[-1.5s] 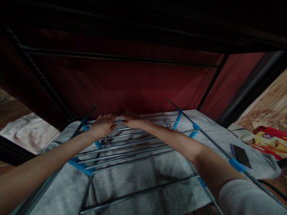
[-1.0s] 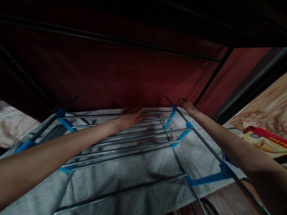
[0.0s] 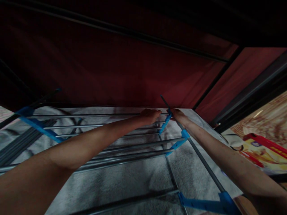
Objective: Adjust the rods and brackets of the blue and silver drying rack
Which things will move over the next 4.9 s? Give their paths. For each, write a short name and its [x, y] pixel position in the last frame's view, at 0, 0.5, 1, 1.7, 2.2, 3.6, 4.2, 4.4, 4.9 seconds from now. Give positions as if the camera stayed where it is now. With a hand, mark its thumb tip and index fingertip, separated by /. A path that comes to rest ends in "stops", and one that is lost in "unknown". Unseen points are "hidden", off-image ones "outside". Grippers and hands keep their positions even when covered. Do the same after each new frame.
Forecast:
blue and silver drying rack: [114, 150] [113, 150] [114, 150] [112, 152] [112, 153] [109, 163] stops
silver metal rod: [103, 115] [102, 115] [100, 115] [98, 116] [91, 115] [111, 121] [111, 118] stops
left hand: [159, 117]/[160, 116] [159, 117]/[160, 116] [159, 118]/[160, 117] [159, 117]/[159, 118] [158, 118]/[158, 119] [32, 110]/[29, 120] [28, 130]/[29, 121] [30, 128]/[29, 119] [31, 110]/[32, 116]
right hand: [170, 109]/[166, 112] [169, 109]/[166, 112] [168, 109]/[165, 113] [165, 110]/[163, 113] [165, 111]/[163, 113] [160, 118]/[159, 117] stops

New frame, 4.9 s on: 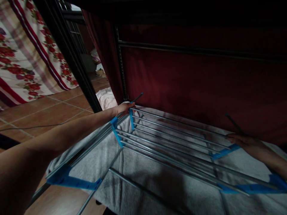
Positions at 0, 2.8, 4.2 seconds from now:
left hand: [136, 103]/[135, 106] [133, 114]/[137, 112] unknown
right hand: [230, 139]/[225, 138] [232, 140]/[231, 137] [230, 139]/[230, 139]

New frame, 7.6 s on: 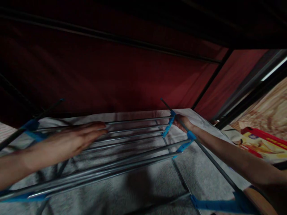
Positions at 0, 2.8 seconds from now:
blue and silver drying rack: [119, 160] [128, 159]
left hand: [95, 139]/[104, 131] [139, 131]/[139, 129]
right hand: [173, 114]/[172, 117] [164, 125]/[169, 127]

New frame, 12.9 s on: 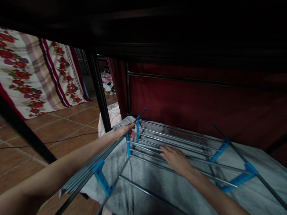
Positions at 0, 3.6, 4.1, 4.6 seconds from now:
blue and silver drying rack: [168, 162] hidden hidden [175, 162]

